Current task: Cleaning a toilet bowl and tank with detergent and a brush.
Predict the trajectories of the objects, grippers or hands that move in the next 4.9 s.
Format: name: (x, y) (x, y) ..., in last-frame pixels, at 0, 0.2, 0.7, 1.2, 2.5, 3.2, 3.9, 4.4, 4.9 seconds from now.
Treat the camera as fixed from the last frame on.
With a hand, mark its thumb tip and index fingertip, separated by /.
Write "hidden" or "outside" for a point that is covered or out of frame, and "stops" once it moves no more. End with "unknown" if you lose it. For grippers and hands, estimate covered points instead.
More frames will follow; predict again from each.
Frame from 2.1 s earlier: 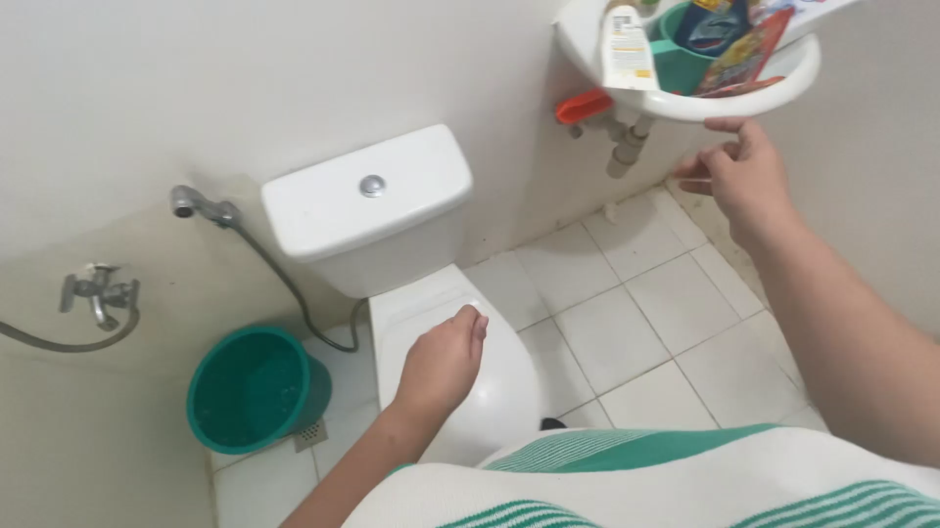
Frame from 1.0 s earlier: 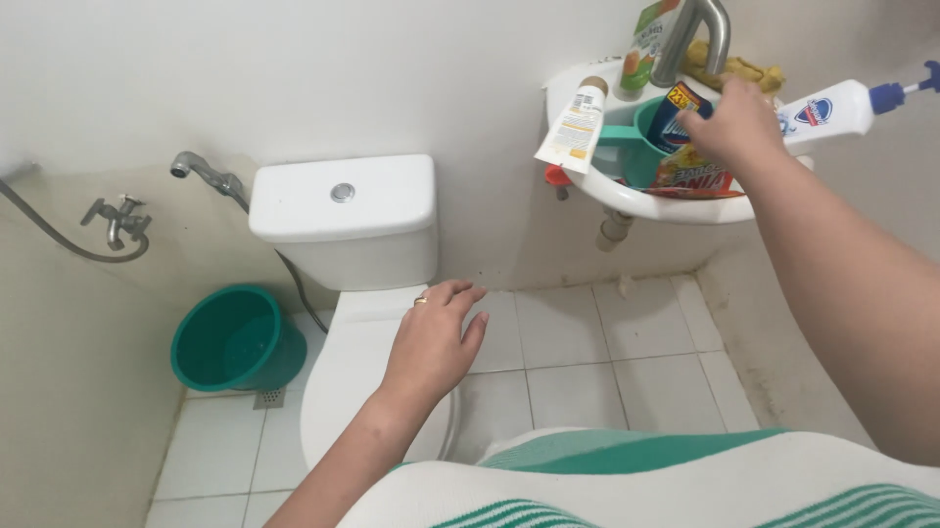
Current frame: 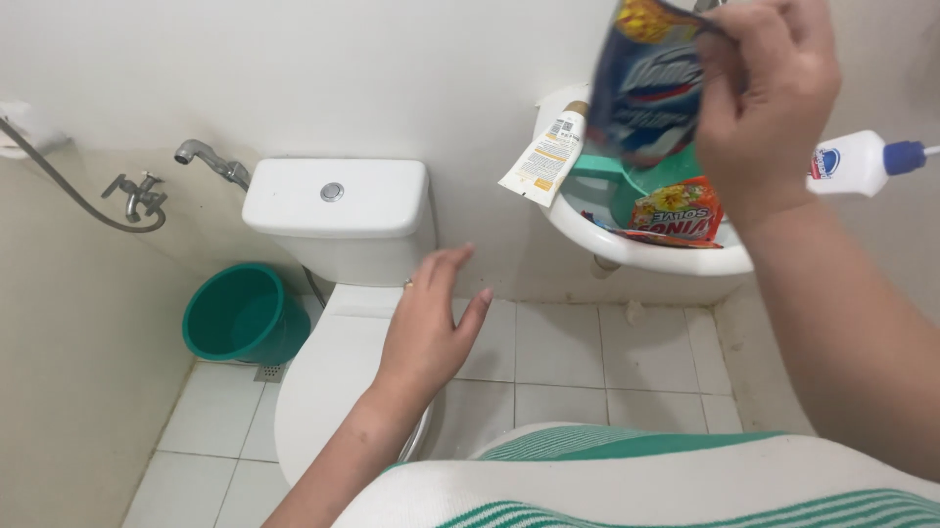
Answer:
blue Domex cleaner pouch: (649, 85) (470, 223) (371, 283) (333, 319) (281, 408) (406, 261) (512, 206) (530, 218) (469, 261)
light green plastic water dipper: (654, 179) (654, 179) (654, 179) (654, 179) (654, 179) (646, 149) (676, 131) (651, 148) (573, 155)
white tube with gold cap: (546, 155) (546, 155) (546, 155) (546, 155) (546, 155) (546, 155) (569, 95) (577, 123) hidden
left hand: (486, 297)/(473, 261) (453, 266)/(375, 203) (343, 260)/(354, 258) (248, 281)/(256, 258) (268, 373)/(259, 359) (371, 220)/(374, 220) (514, 131)/(513, 142) (528, 133)/(533, 140) (470, 175)/(468, 171)
right hand: (728, 61)/(716, 44) (497, 169)/(492, 160) (354, 323)/(372, 243) (329, 313)/(326, 302) (279, 374)/(299, 354) (547, 148)/(570, 140) (618, 116)/(616, 125) (679, 110)/(676, 124) (635, 156)/(619, 185)

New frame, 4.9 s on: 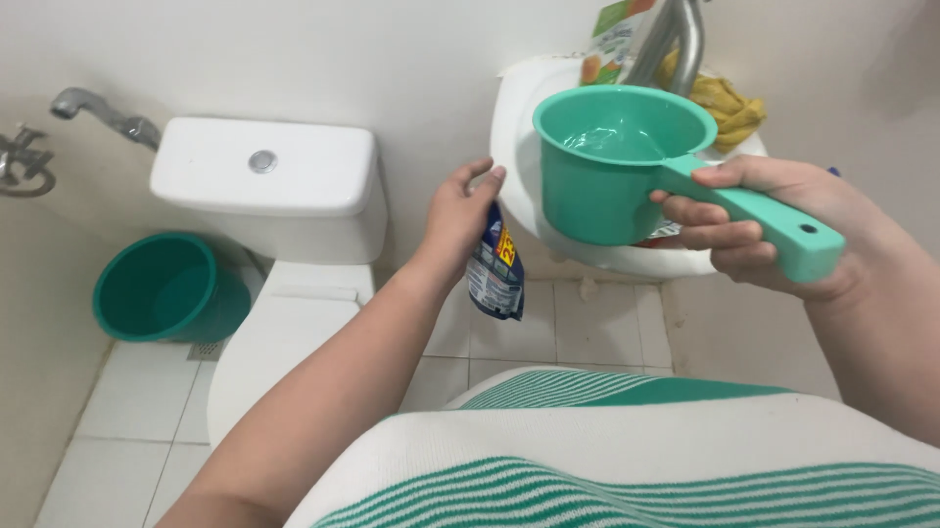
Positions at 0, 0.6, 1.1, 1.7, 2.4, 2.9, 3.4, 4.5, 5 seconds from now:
blue Domex cleaner pouch: (495, 267) (223, 464) (217, 457) (272, 396) (213, 358) (229, 335) (198, 390) (181, 423) (195, 418)
light green plastic water dipper: (620, 161) (330, 205) (257, 243) (240, 237) (176, 206) (172, 190) (117, 240) (109, 257) (136, 253)
orange scrub brush: (531, 178) (531, 178) (531, 178) (531, 178) (587, 186) (322, 222) (308, 182) (199, 141) (231, 165)
left hand: (504, 176)/(497, 167) (177, 371)/(190, 371) (188, 337)/(232, 340) (275, 299)/(308, 294) (228, 262)/(226, 279) (213, 238)/(242, 243) (170, 287)/(206, 286) (157, 318)/(195, 308) (176, 311)/(211, 305)
right hand: (706, 178)/(682, 206) (322, 158)/(333, 166) (273, 262)/(273, 277) (382, 224)/(384, 251) (496, 189)/(509, 167) (333, 232)/(334, 189) (326, 202)/(347, 177) (229, 159)/(246, 130) (260, 181)/(275, 155)

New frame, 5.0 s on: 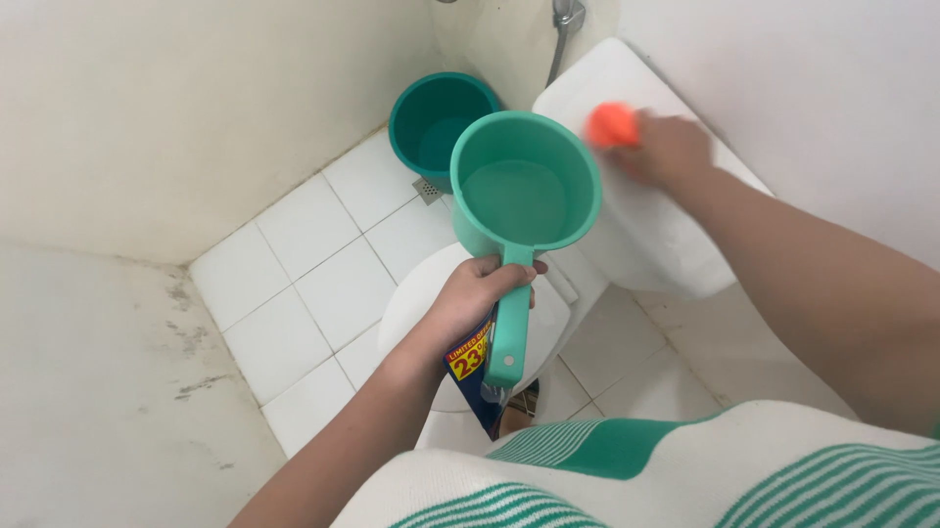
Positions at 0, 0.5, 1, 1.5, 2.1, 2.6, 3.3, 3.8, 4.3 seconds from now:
blue Domex cleaner pouch: (474, 374) (471, 373) (471, 374) (464, 378) (456, 379) (472, 386) (475, 422) stops
light green plastic water dipper: (524, 186) (515, 182) (523, 189) (526, 188) (520, 185) (556, 199) (522, 221) (512, 214) (525, 219)
orange scrub brush: (614, 128) (628, 173) (703, 157) (619, 64) (606, 109) (671, 233) (620, 201) (611, 224) (706, 195)
left hand: (527, 271)/(540, 274) (521, 270)/(535, 271) (525, 274)/(538, 277) (522, 280)/(537, 280) (515, 280)/(531, 279) (544, 293)/(557, 292) (529, 312)/(542, 306) (521, 310)/(534, 306) (527, 316)/(535, 322)
right hand: (614, 153)/(645, 136) (627, 200)/(658, 178) (691, 180)/(729, 169) (619, 90)/(653, 71) (608, 138)/(638, 112) (669, 256)/(699, 240) (618, 222)/(641, 196) (612, 241)/(636, 218) (687, 228)/(720, 220)

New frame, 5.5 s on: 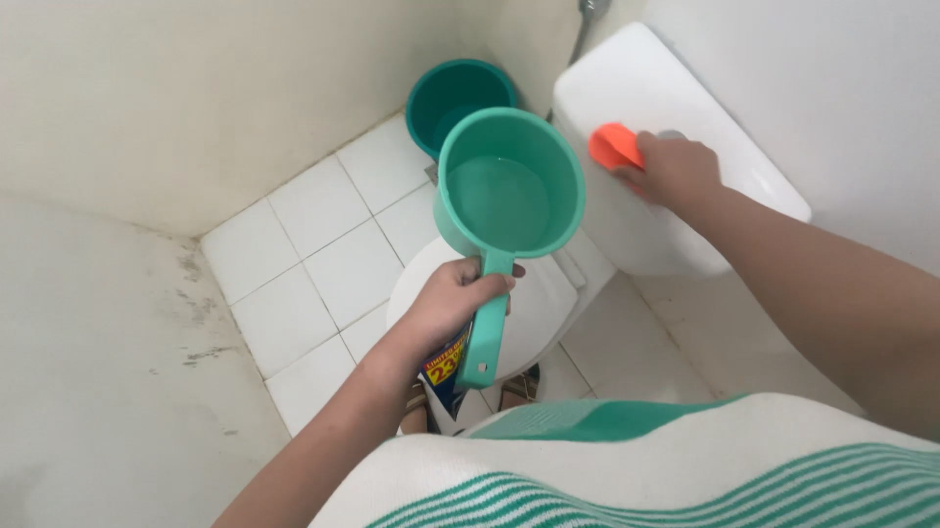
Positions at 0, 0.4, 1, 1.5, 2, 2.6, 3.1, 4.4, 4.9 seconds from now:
blue Domex cleaner pouch: (444, 374) (455, 376) (476, 294) (534, 148) (499, 215) (554, 213) (500, 177) (530, 332) (540, 418)
light green plastic water dipper: (510, 186) (555, 209) (607, 156) (657, 59) (644, 95) (713, 98) (602, 42) (595, 210) (688, 325)
orange scrub brush: (617, 151) (772, 202) (704, 198) (677, 132) (766, 151) (681, 174) (686, 100) outside outside
left hand: (506, 286)/(519, 282) (528, 296)/(538, 293) (575, 228)/(543, 233) (633, 98)/(594, 81) (614, 137)/(595, 138) (648, 155)/(612, 141) (570, 114)/(538, 96) (593, 246)/(598, 241) (642, 363)/(642, 344)
right hand: (615, 176)/(646, 164) (748, 222)/(788, 224) (672, 200)/(711, 188) (637, 87)/(659, 81) (749, 100)/(752, 138) (655, 146)/(665, 122) (668, 89)/(685, 71) outside (689, 324)/(719, 300)

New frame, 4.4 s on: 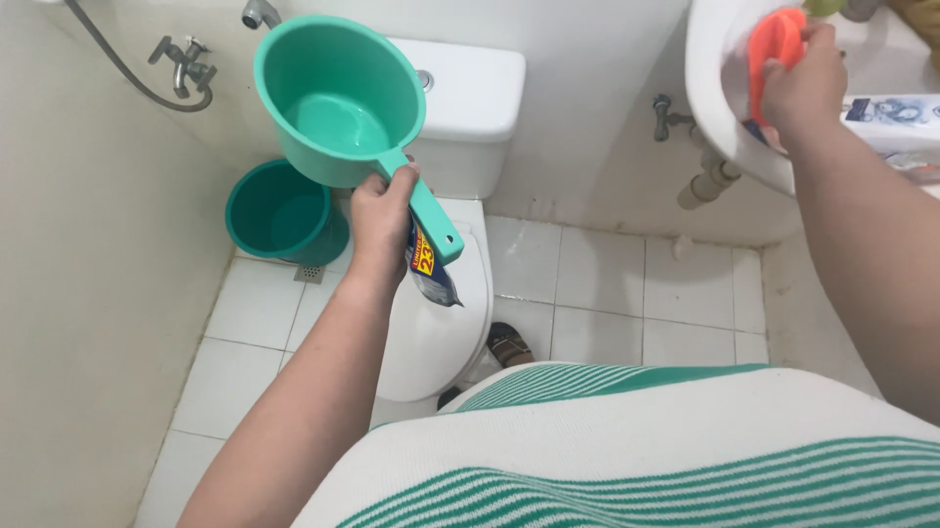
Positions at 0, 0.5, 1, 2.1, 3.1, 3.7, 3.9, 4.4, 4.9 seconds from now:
blue Domex cleaner pouch: (429, 267) (483, 319) (499, 300) (456, 259) (434, 235) (403, 325) (408, 359) (431, 357) (433, 336)
light green plastic water dipper: (341, 103) (452, 142) (667, 74) (827, 152) (739, 201) stops
orange scrub brush: (773, 62) (739, 106) stops
left hand: (414, 167)/(420, 165) (507, 215)/(504, 208) (534, 197)/(521, 207) (423, 164)/(418, 191) (376, 212)/(376, 196) (404, 309)/(389, 284) (409, 303)/(383, 288) (425, 281)/(406, 297) (420, 292)/(416, 262)
right hand: (778, 64)/(811, 32) (511, 164)/(525, 141) (725, 106)/(736, 83) (751, 75)/(792, 38) (453, 234)/(440, 195) (427, 306)/(420, 288) (415, 314)/(415, 303) (419, 320)/(430, 306) (430, 295)/(442, 287)

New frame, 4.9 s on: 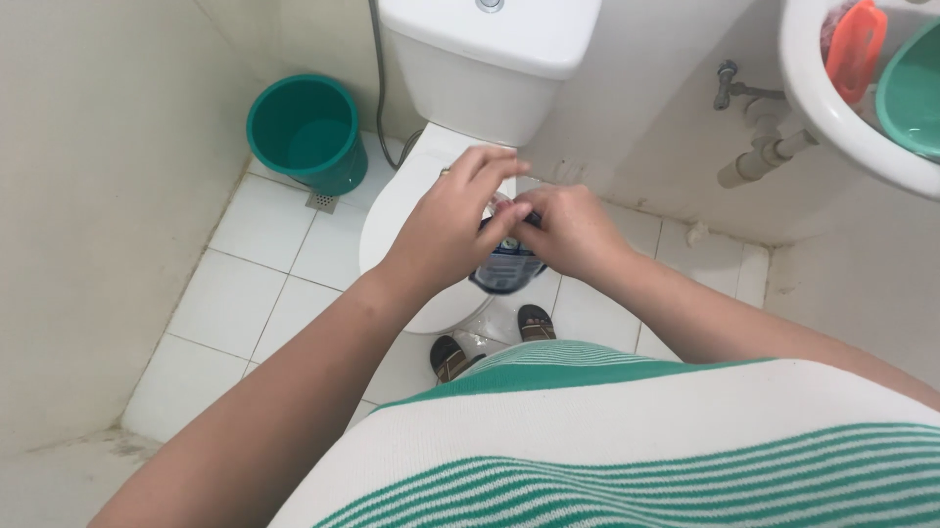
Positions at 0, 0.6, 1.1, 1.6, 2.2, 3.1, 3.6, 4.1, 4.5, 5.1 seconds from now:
blue Domex cleaner pouch: (510, 261) (506, 268) (501, 239) (519, 191) (559, 74) (481, 1) (466, 23) (445, 22) (479, 1) (543, 56)
left hand: (520, 206)/(515, 179) (514, 213)/(523, 189) (498, 169)/(495, 166) (506, 198)/(491, 172) (494, 65)/(481, 46) (381, 193)/(376, 199) (376, 202)/(370, 210) (369, 218)/(364, 225) (367, 219)/(363, 226) (384, 215)/(378, 222)
right hand: (505, 225)/(514, 220) (507, 229)/(505, 219) (502, 219)/(507, 210) (537, 179)/(531, 158) (535, 132)/(529, 95) (483, 31)/(476, 15) (469, 47)/(460, 33) (448, 46)/(441, 34) (477, 25)/(470, 12) (537, 78)/(532, 65)

